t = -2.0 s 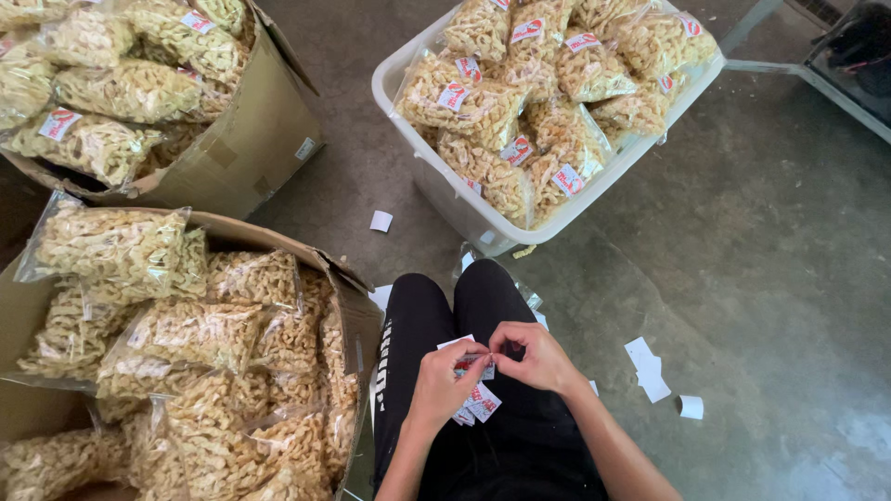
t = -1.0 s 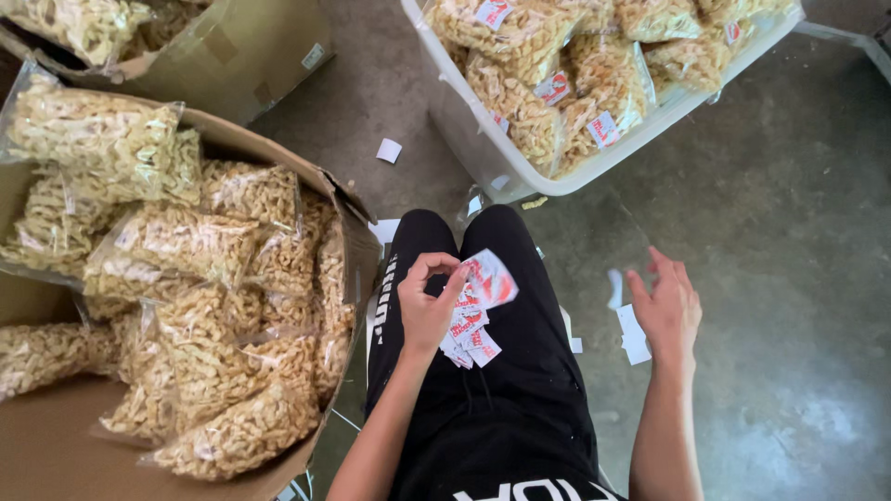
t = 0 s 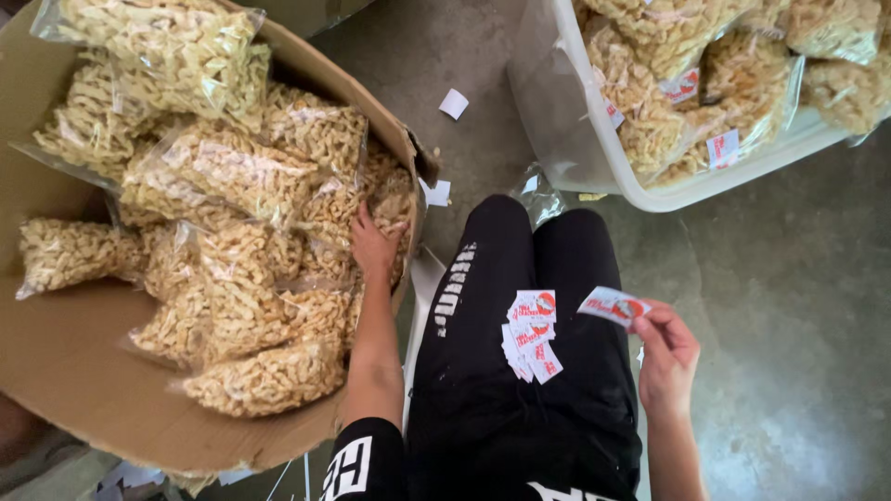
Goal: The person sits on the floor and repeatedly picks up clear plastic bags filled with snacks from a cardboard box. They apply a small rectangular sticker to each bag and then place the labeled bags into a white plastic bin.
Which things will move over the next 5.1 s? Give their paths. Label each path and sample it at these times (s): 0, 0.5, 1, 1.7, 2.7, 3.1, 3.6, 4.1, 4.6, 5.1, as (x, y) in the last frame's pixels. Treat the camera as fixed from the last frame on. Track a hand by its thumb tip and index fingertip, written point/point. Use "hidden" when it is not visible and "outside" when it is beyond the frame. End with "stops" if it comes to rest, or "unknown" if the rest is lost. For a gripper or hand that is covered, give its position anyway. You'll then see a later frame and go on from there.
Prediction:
clear bag of snacks: (390, 209) (377, 224) (643, 494) (585, 302) (614, 314) (857, 96) (760, 92) stops
red and white sticker: (614, 306) (655, 234) (624, 217) (651, 324) (606, 299) (872, 73) (793, 70) stops
red and white sticker: hidden hidden hidden hidden hidden (547, 299) (551, 303) (567, 298) (570, 323) (574, 332)
left hand: (399, 227)/(363, 207) (326, 236)/(338, 226) (508, 360)/(481, 257) (552, 291)/(528, 244) (571, 285)/(569, 257) (549, 316)/(537, 272) (539, 303)/(548, 286) (580, 307)/(588, 294) (597, 331)/(597, 318) (586, 336)/(588, 329)
right hand: (639, 319)/(638, 314) (599, 310)/(654, 256) (613, 326)/(713, 279) (676, 324)/(674, 331) (619, 334)/(633, 284) (870, 124)/(871, 85) (618, 264)/(617, 251) (581, 299)/(586, 293) (593, 324)/(594, 321) (586, 328)/(594, 325)

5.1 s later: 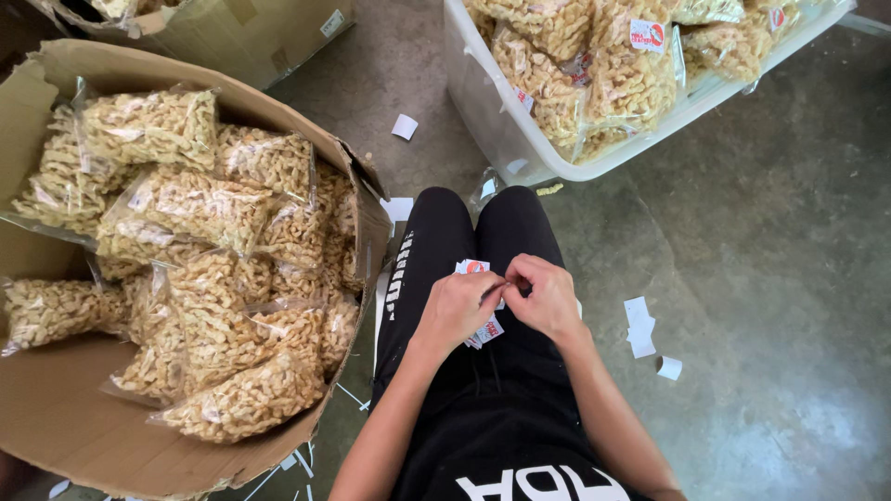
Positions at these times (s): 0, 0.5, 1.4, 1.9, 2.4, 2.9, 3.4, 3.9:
clear bag of snacks: (265, 161) (265, 161) (258, 152) (268, 163) (495, 228) (488, 228) (488, 248) (485, 258)
red and white sticker: (496, 291) (484, 286) (487, 264) (525, 201) (573, 116) (584, 158) (504, 261) (490, 262)
left hand: (503, 290)/(504, 284) (497, 294)/(497, 284) (281, 148)/(259, 125) (259, 177)/(255, 172) (467, 261)/(406, 164) (484, 258)/(444, 206) (466, 251)/(454, 218) (466, 256)/(457, 228)
right hand: (509, 287)/(515, 282) (555, 285)/(548, 279) (512, 262)/(510, 256) (511, 262)/(534, 202) (511, 252)/(569, 165) (508, 270)/(584, 182) (525, 251)/(526, 259) (505, 274)/(541, 240)

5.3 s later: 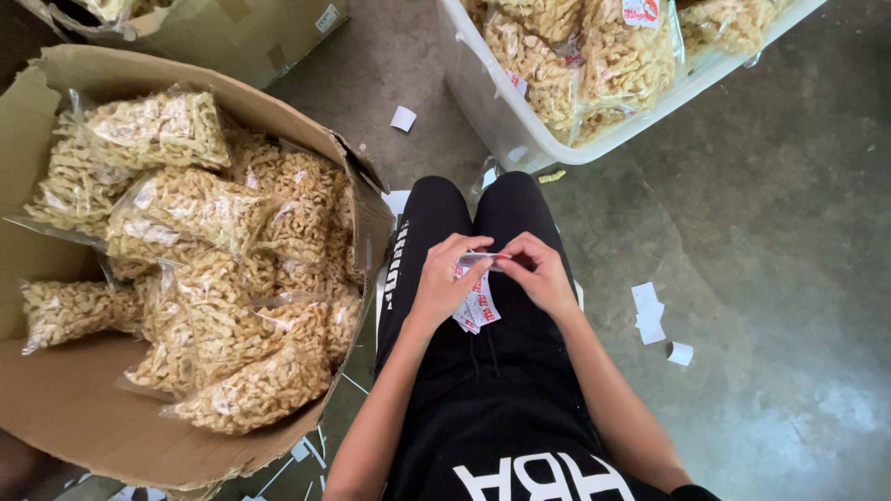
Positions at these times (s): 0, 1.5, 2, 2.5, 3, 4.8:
clear bag of snacks: (205, 209) (205, 209) (205, 209) (205, 209) (205, 209) (153, 188)
red and white sticker: (479, 262) (488, 283) (509, 298) (502, 295) (506, 291) (401, 235)
left hand: (487, 261)/(487, 243) (490, 283)/(491, 272) (516, 294)/(512, 284) (510, 289)/(506, 281) (511, 284)/(511, 278) (165, 178)/(108, 220)
right hand: (496, 262)/(498, 256) (508, 281)/(508, 278) (533, 294)/(532, 294) (522, 293)/(523, 293) (517, 282)/(523, 276) (425, 237)/(423, 231)

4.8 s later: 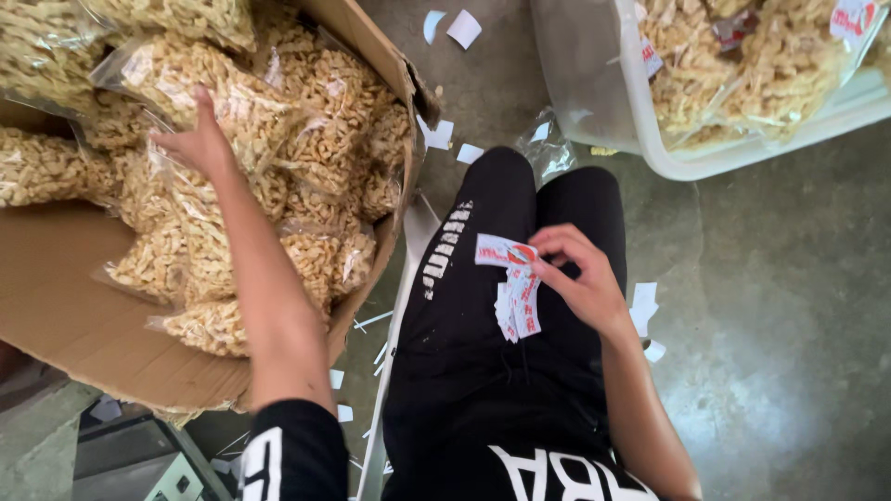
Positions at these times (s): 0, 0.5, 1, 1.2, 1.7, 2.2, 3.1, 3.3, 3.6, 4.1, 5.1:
clear bag of snacks: (206, 97) (253, 135) (564, 247) (599, 281) (607, 283) (837, 128) hidden hidden hidden hidden hidden
red and white sticker: (505, 253) (556, 243) (593, 323) (597, 309) (595, 304) hidden hidden hidden hidden hidden hidden
red and white sticker: hidden hidden hidden hidden hidden hidden (579, 307) (576, 321) (576, 333) (591, 347) (524, 252)
left hand: (220, 84)/(141, 118) (275, 181)/(273, 166) (532, 287)/(478, 210) (559, 306)/(525, 223) (582, 310)/(556, 244) (548, 251)/(546, 221) (605, 312)/(602, 301) (603, 327)/(601, 315) (597, 334)/(597, 325) (600, 350)/(616, 349) (433, 154)/(417, 136)
right hand: (534, 266)/(533, 256) (589, 275)/(586, 254) (629, 325)/(632, 320) (637, 321)/(638, 319) (619, 306)/(638, 305) outside (603, 304)/(602, 301) (600, 314)/(599, 312) (592, 322)/(598, 320) (612, 335)/(607, 329) (550, 266)/(548, 255)

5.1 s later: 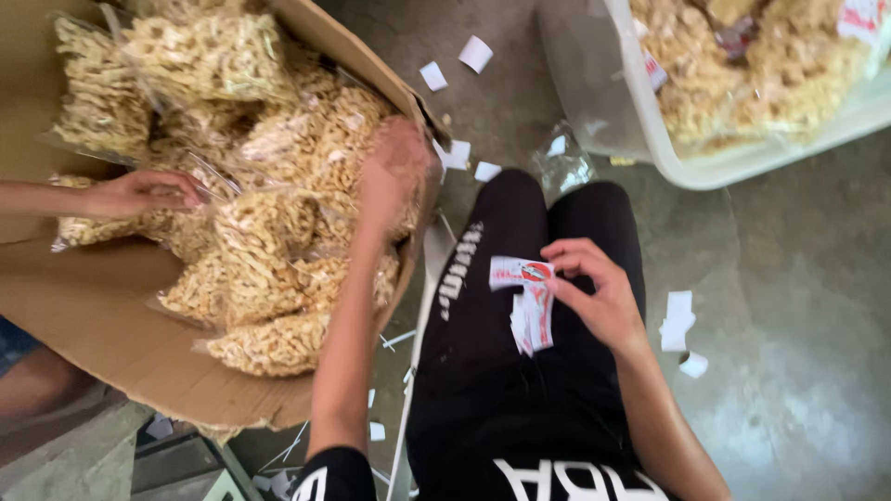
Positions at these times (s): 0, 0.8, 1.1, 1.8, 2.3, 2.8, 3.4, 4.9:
clear bag of snacks: (334, 143) (301, 164) (454, 206) (562, 295) (620, 312) outside (879, 113) outside
red and white sticker: (522, 273) (537, 265) (578, 357) (588, 348) (661, 321) hidden hidden hidden
red and white sticker: hidden hidden hidden hidden hidden hidden (572, 292) (586, 322)
left hand: (435, 180)/(419, 164) (313, 197)/(268, 184) (435, 247)/(424, 208) (544, 308)/(522, 247) (566, 283)/(571, 260) (565, 289)/(561, 260) (567, 296)/(568, 274) (612, 329)/(615, 313)
right hand: (548, 286)/(546, 275) (568, 289)/(564, 267) (596, 327)/(595, 319) (600, 316)/(600, 317) (657, 325)/(668, 269) outside (884, 104)/outside (605, 311)/(606, 308)

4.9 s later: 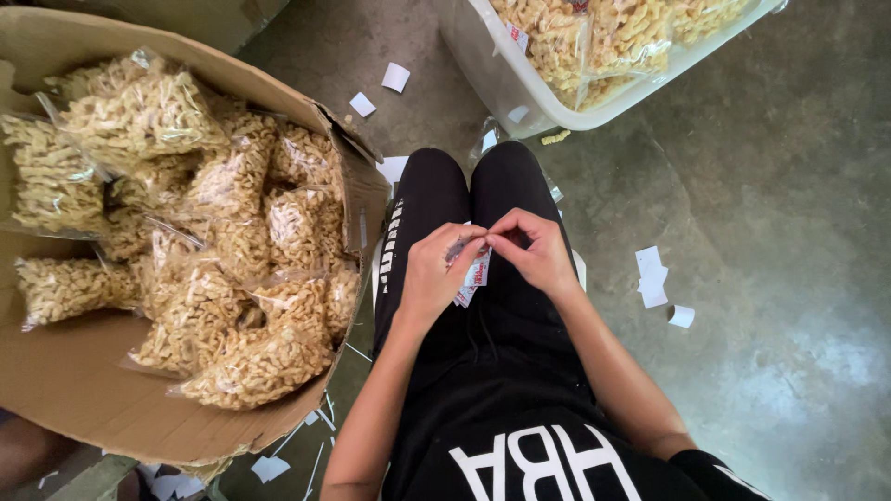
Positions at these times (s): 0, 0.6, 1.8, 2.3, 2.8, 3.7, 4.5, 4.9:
clear bag of snacks: (234, 181) (234, 181) (234, 181) (203, 171) (276, 132) (493, 225) (517, 240) (715, 18)
red and white sticker: (469, 250) (485, 268) (459, 243) (419, 216) (532, 83) (546, 264) (531, 229) outside
left hand: (480, 244)/(479, 230) (498, 260)/(496, 251) (284, 183)/(272, 171) (285, 205)/(277, 199) (269, 232)/(249, 223) (483, 254)/(450, 200) (482, 236)/(478, 208) (460, 241)/(449, 214)
right hand: (493, 241)/(494, 239) (503, 260)/(509, 256) (478, 244)/(478, 235) (444, 231)/(441, 219) (483, 194)/(534, 119) (568, 252)/(569, 252) (545, 247)/(557, 203) outside

